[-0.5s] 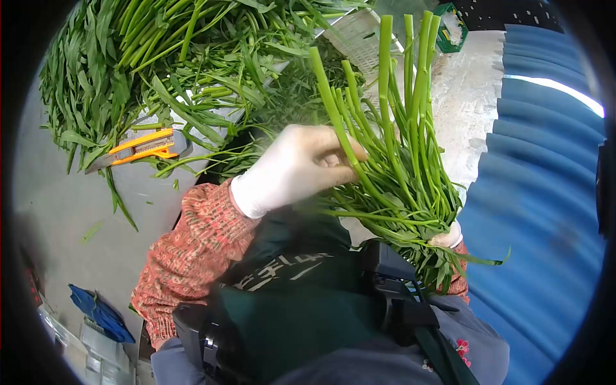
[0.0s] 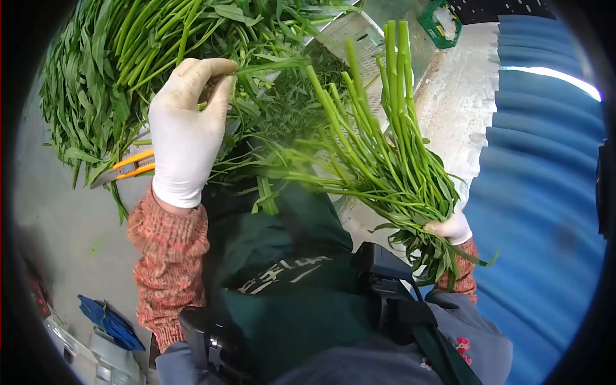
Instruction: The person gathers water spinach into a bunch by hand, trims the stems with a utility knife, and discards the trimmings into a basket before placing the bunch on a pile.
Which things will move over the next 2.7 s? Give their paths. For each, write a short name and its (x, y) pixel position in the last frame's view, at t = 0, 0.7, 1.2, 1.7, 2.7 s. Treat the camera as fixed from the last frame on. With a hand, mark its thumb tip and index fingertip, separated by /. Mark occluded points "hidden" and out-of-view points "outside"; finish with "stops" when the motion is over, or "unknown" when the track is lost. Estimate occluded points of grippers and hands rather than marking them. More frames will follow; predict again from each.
bunch of water spinach: (390, 168) (413, 138) (392, 149) (390, 151) (397, 130)
left hand: (230, 84)/(233, 65) (264, 104)/(269, 86) (346, 136)/(351, 129) (341, 143)/(341, 155) (240, 86)/(254, 89)
right hand: (422, 226)/(417, 183) (444, 182)/(459, 146) (427, 192)/(440, 153) (424, 187)/(437, 153) (436, 167)/(453, 134)

